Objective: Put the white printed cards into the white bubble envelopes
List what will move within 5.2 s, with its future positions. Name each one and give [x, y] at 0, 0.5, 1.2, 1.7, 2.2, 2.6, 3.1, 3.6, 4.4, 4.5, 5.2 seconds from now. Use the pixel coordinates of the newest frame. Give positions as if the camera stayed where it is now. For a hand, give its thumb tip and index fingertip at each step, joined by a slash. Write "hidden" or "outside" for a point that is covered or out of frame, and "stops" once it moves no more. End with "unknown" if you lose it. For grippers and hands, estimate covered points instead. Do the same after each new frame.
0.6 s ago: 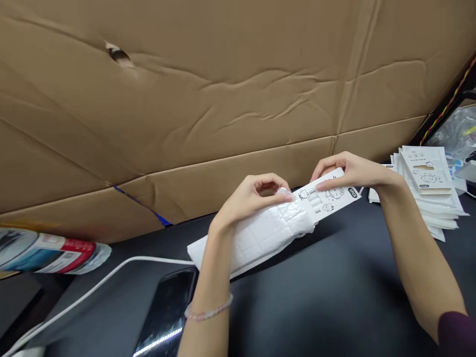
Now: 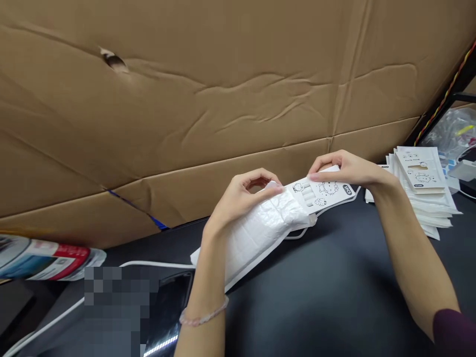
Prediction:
white bubble envelope: [253, 234] [250, 235] [266, 253] [255, 204] [268, 216] [276, 238] [288, 243] [302, 249] [295, 229] [290, 226] [291, 220]
white Hello Kitty printed card: [321, 191] [315, 190] [329, 200] [324, 178] [326, 143] [308, 143] [313, 147] [317, 152] hidden hidden hidden
left hand: [286, 189]/[281, 189] [273, 184]/[268, 181] [294, 201]/[288, 199] [286, 173]/[283, 168] [306, 189]/[302, 166] [296, 171]/[316, 172] [282, 153]/[320, 161] [295, 159]/[312, 176] [285, 154]/[300, 158] [277, 151]/[294, 152] [286, 174]/[289, 172]
right hand: [312, 182]/[310, 183] [308, 181]/[307, 181] [320, 191]/[316, 191] [316, 165]/[316, 166] [345, 130]/[321, 119] [326, 125]/[325, 106] [328, 128]/[330, 112] [328, 130]/[331, 119] [304, 177]/[305, 184] [299, 192]/[298, 194] [301, 186]/[282, 184]

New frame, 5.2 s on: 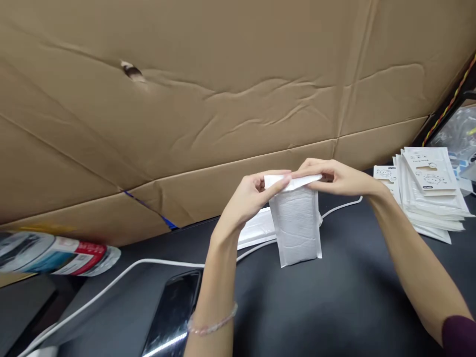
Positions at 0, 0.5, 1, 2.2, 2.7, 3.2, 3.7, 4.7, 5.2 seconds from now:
white bubble envelope: [296, 220] [294, 213] [286, 198] [255, 198] stops
white bubble envelope: [264, 226] [264, 226] [264, 226] [288, 214] [286, 182] [282, 186] [286, 171] [259, 192] [277, 217]
white Hello Kitty printed card: hidden hidden hidden hidden hidden hidden hidden [345, 157] [334, 197]
left hand: [291, 176]/[294, 173] [289, 172]/[287, 175] [285, 166]/[282, 159] [297, 225]/[294, 197] [293, 198]/[294, 169] [296, 197]/[303, 161] [262, 169]/[248, 156] [215, 184]/[209, 167] [250, 202]/[249, 198]
right hand: [306, 187]/[288, 185] [298, 176]/[300, 182] [294, 175]/[300, 184] [312, 180]/[314, 184] [313, 179]/[311, 187] [315, 181]/[309, 185] [313, 170]/[315, 171] [367, 137]/[363, 133] [342, 180]/[339, 180]

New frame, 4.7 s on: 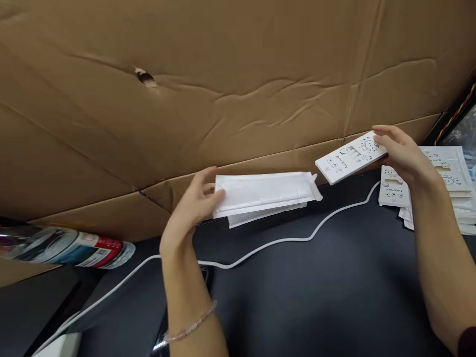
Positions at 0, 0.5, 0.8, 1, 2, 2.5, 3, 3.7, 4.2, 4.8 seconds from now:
white bubble envelope: [266, 213] [266, 213] [267, 203] [268, 206] [274, 189] [279, 188] [294, 179] [261, 201] [278, 209] [257, 218]
white bubble envelope: [266, 192] [283, 217] [292, 245] [292, 245] [292, 245] [292, 245] [292, 245] [292, 245] [292, 245] [286, 249]
white Hello Kitty printed card: hidden hidden hidden hidden hidden hidden hidden [332, 184] [338, 186] [347, 168]
white Hello Kitty printed card: [352, 157] [340, 197] [341, 202] [344, 205] stops
left hand: [223, 184]/[217, 168] [256, 202]/[255, 197] [264, 205]/[263, 197] [273, 204]/[270, 193] [290, 196]/[291, 168] [296, 190]/[304, 157] [285, 194]/[292, 162] [259, 216]/[261, 192] [280, 216]/[274, 180] [322, 253]/[313, 217]
right hand: [375, 136]/[371, 132] [349, 180]/[346, 180] [346, 185]/[346, 186] [320, 180]/[316, 184] [310, 183]/[305, 184] unknown

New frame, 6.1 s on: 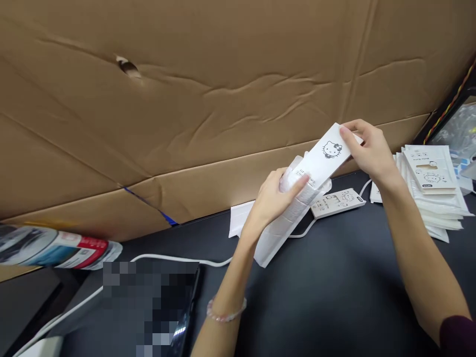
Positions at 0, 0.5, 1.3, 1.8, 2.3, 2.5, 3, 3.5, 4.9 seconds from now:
white bubble envelope: [245, 216] [245, 216] [245, 216] [245, 216] [245, 216] [263, 214] [267, 211] [265, 201] [255, 200]
white bubble envelope: [286, 211] [279, 217] [274, 216] [276, 232] [287, 267] stops
white Hello Kitty printed card: [338, 203] [338, 203] [338, 203] [338, 203] [338, 203] [337, 202] [332, 195] [325, 184] [295, 164]
left hand: [311, 188]/[296, 169] [277, 163]/[281, 171] [278, 185]/[277, 172] [287, 180]/[271, 199] [319, 222]/[319, 217] [310, 212]/[306, 199] [291, 213]/[287, 195] [293, 202]/[289, 177] [264, 161]/[268, 167]
right hand: [338, 130]/[336, 136] [289, 172]/[294, 177] [293, 188]/[282, 179] [298, 197]/[295, 191] [335, 194]/[342, 183] [345, 200]/[350, 188] [342, 194]/[349, 190] [336, 183]/[338, 180] [300, 149]/[319, 133]

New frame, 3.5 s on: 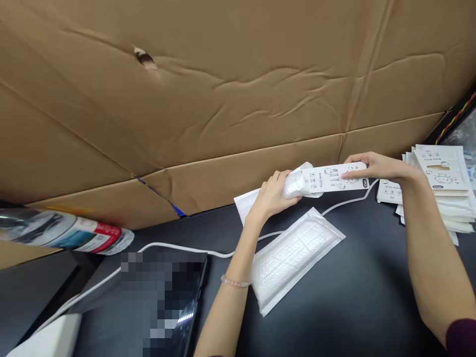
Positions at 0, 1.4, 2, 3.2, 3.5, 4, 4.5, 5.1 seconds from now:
white bubble envelope: [272, 195] [263, 193] [259, 193] [288, 186] [289, 189] [289, 187] [295, 181] [294, 198]
white Hello Kitty printed card: [335, 178] [310, 155] [300, 154] hidden hidden hidden hidden hidden
left hand: [299, 198]/[295, 173] [272, 155]/[276, 162] [267, 150]/[271, 158] [280, 169]/[286, 160] [288, 173]/[283, 155] [288, 162]/[287, 163] [304, 172]/[297, 159] [325, 232]/[315, 218]
right hand: [343, 180]/[345, 177] [309, 144]/[329, 129] [306, 144]/[313, 132] [306, 162]/[296, 154] [304, 171]/[296, 163] [302, 165]/[305, 167] [309, 165]/[310, 170] [312, 197]/[321, 195]

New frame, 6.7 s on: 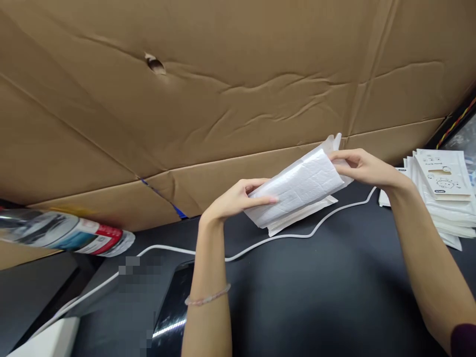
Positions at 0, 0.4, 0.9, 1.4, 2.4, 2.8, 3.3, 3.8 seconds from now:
white bubble envelope: [301, 215] [301, 215] [301, 215] [301, 215] [299, 206] [318, 190] [327, 192] [325, 166]
white bubble envelope: [296, 188] [292, 189] [297, 185] [287, 185] [260, 196] [267, 194] stops
white Hello Kitty printed card: hidden hidden hidden [340, 154] [333, 226] stops
left hand: [280, 200]/[285, 187] [284, 194]/[287, 177] [286, 193]/[289, 176] [271, 195]/[266, 195] [254, 194]/[250, 200] [262, 195]/[257, 192] [296, 208]/[303, 178] [296, 200]/[297, 189]
right hand: [327, 169]/[319, 173] [315, 183]/[308, 182] [317, 179]/[311, 174] [353, 144]/[350, 150] [322, 192]/[324, 191] [334, 166]/[327, 167] [342, 147]/[338, 153] [350, 142]/[358, 122]

